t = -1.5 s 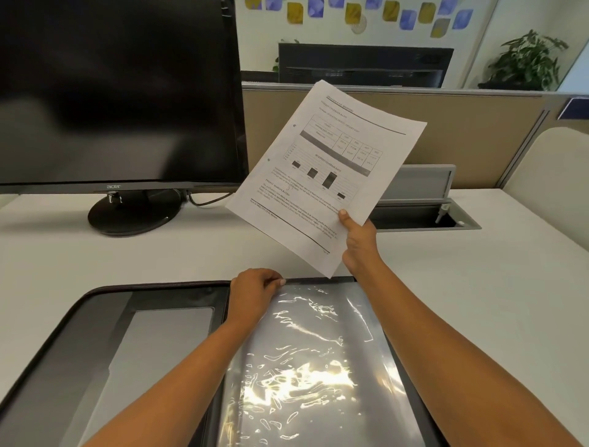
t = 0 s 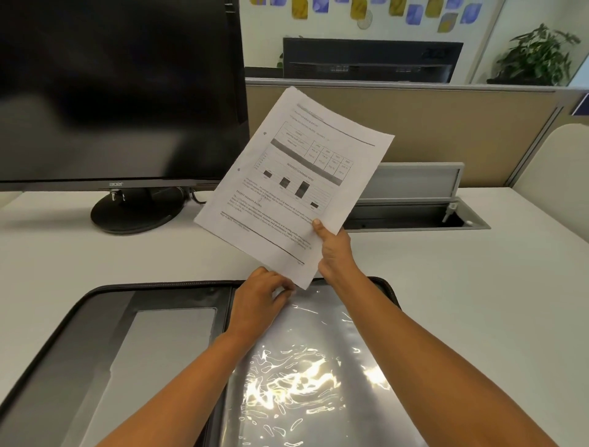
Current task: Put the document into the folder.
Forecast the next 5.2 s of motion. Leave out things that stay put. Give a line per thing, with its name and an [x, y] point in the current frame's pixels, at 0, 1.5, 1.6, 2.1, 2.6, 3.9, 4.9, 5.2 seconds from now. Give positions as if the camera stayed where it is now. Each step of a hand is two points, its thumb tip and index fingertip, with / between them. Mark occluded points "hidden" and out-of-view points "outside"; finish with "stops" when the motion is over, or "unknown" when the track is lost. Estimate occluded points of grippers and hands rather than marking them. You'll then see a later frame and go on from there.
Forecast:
printed paper document: [296, 184] [307, 225] [310, 223] [296, 236] [302, 249] [304, 295] stops
left hand: [290, 290]/[292, 288] [252, 283]/[255, 275] [249, 282]/[251, 274] [239, 245]/[234, 238] [251, 255]/[256, 251] [249, 259]/[249, 255] stops
right hand: [311, 222]/[314, 215] [340, 244]/[336, 237] [337, 246]/[335, 239] [326, 254]/[322, 247] [340, 228]/[334, 233] [346, 251]/[346, 258] [357, 290]/[364, 289] [356, 288]/[361, 285]

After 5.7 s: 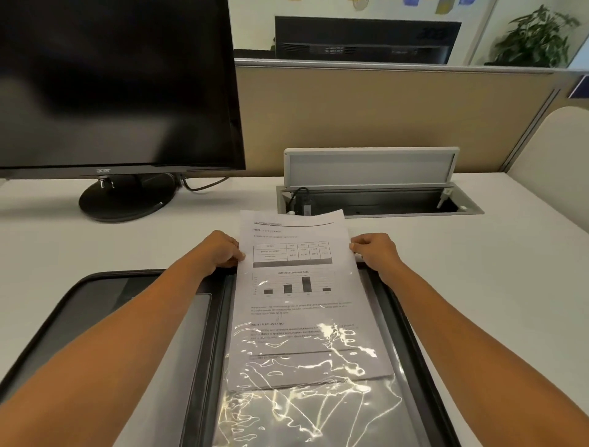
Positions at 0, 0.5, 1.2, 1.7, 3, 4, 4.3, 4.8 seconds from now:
printed paper document: [302, 295] [305, 314] [314, 345] [317, 370] [312, 386] [317, 399] [316, 414] [317, 432]
left hand: [243, 258]/[243, 256] [242, 266]/[238, 259] [314, 304]/[290, 265] [316, 302]/[292, 262] [319, 328]/[291, 285] [317, 326]/[289, 284] [319, 328]/[291, 283] [322, 367]/[282, 301]
right hand: [349, 242]/[351, 240] [312, 230]/[311, 218] [291, 245]/[287, 242] [289, 260]/[287, 259] [276, 263]/[277, 267] [266, 267]/[276, 269] [264, 265]/[280, 281] [277, 267]/[295, 283]

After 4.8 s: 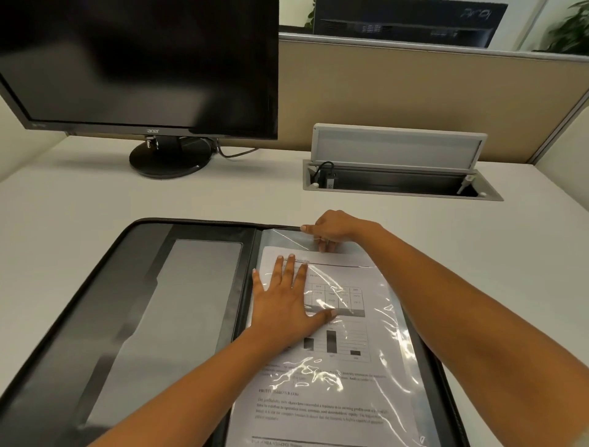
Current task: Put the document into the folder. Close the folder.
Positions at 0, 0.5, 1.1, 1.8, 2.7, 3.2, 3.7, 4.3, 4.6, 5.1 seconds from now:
blue and black zip folder: [237, 327] [237, 327] [237, 327] [237, 327] [240, 348] [269, 389] [365, 347] [352, 338] [344, 315] [343, 312]
left hand: [334, 308]/[303, 255] [339, 305]/[304, 254] [318, 276]/[299, 245] [166, 342]/[133, 316] [18, 274]/outside [218, 155]/[220, 196] [328, 376]/[325, 344] [313, 399]/[319, 346] [311, 370]/[317, 325] [272, 365]/[280, 343]
right hand: [301, 227]/[314, 244] [299, 231]/[311, 237] [328, 297]/[333, 278] [352, 340]/[358, 312] [403, 360]/[405, 339] [349, 307]/[342, 265] [491, 363]/[461, 345] [434, 392]/[440, 366] [423, 361]/[439, 335] [413, 367]/[416, 351]

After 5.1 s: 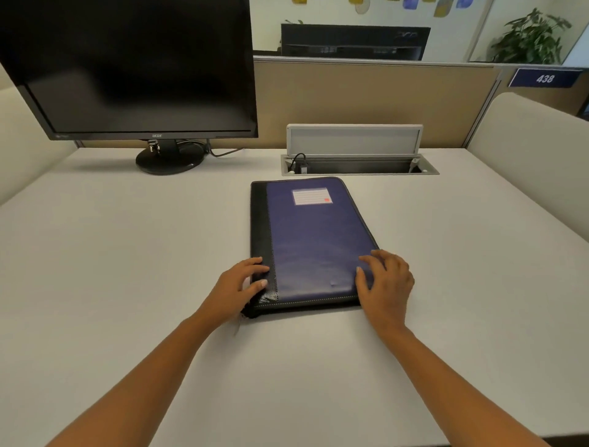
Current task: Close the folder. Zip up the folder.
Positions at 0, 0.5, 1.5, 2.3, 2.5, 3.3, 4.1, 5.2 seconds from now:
left hand: [264, 279]/[269, 266] [241, 323]/[243, 320] [235, 317]/[236, 325] [288, 310]/[289, 271] [288, 305]/[289, 270] stops
right hand: [361, 271]/[363, 261] [242, 332]/[256, 326] [272, 311]/[278, 330] [288, 307]/[291, 316] [291, 306]/[292, 313] [306, 304]/[309, 317] [289, 309]/[294, 313] [306, 305]/[310, 314]

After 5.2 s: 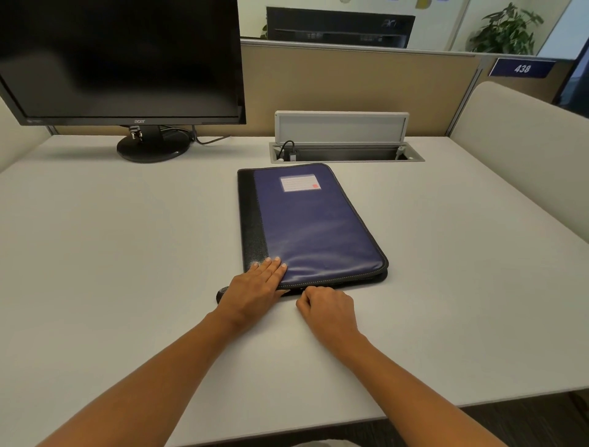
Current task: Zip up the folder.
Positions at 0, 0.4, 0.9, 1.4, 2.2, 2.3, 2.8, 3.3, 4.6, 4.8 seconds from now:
blue and black zip folder: [306, 225] [305, 221] [305, 221] [305, 222] [301, 226] [297, 228] [292, 229] [282, 229] [259, 230] [258, 229]
left hand: [284, 286]/[284, 257] [296, 286]/[287, 259] [286, 308]/[280, 278] [294, 287]/[279, 277] [325, 277]/[324, 252] [336, 276]/[334, 249] [333, 279]/[332, 251] [316, 281]/[321, 253] [291, 283]/[273, 281] [292, 283]/[275, 279]
right hand: [301, 287]/[305, 297] [307, 284]/[310, 293] [322, 285]/[327, 301] [365, 278]/[374, 294] [360, 281]/[371, 298] [352, 286]/[358, 300] [367, 288]/[381, 298] [356, 277]/[371, 291] [302, 287]/[313, 300] [300, 285]/[312, 299]

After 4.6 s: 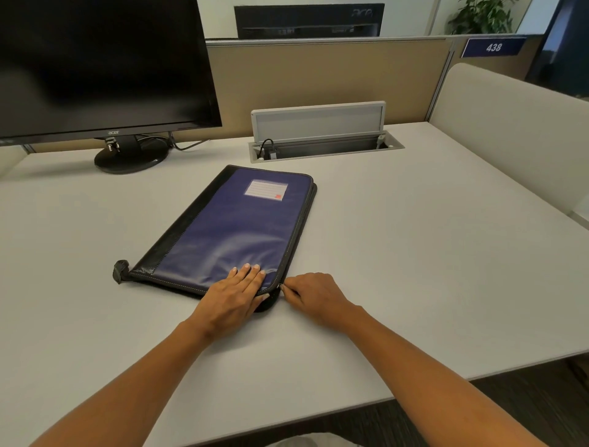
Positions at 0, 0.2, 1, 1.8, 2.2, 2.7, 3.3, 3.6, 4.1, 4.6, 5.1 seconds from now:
left hand: [268, 280]/[255, 281] [268, 280]/[256, 278] [268, 285]/[255, 278] [265, 282]/[252, 284] [271, 298]/[248, 295] [271, 292]/[258, 265] [271, 282]/[248, 280] [264, 292]/[255, 268] [270, 285]/[242, 294] [262, 291]/[256, 268] [259, 313]/[242, 300]
right hand: [282, 284]/[294, 295] [280, 282]/[294, 294] [270, 299]/[282, 308] [280, 284]/[291, 296] [280, 283]/[280, 281] [278, 288]/[275, 287] [277, 286]/[274, 287] [274, 291]/[273, 293] [275, 288]/[273, 291] [281, 275]/[280, 277] [277, 292]/[275, 295]

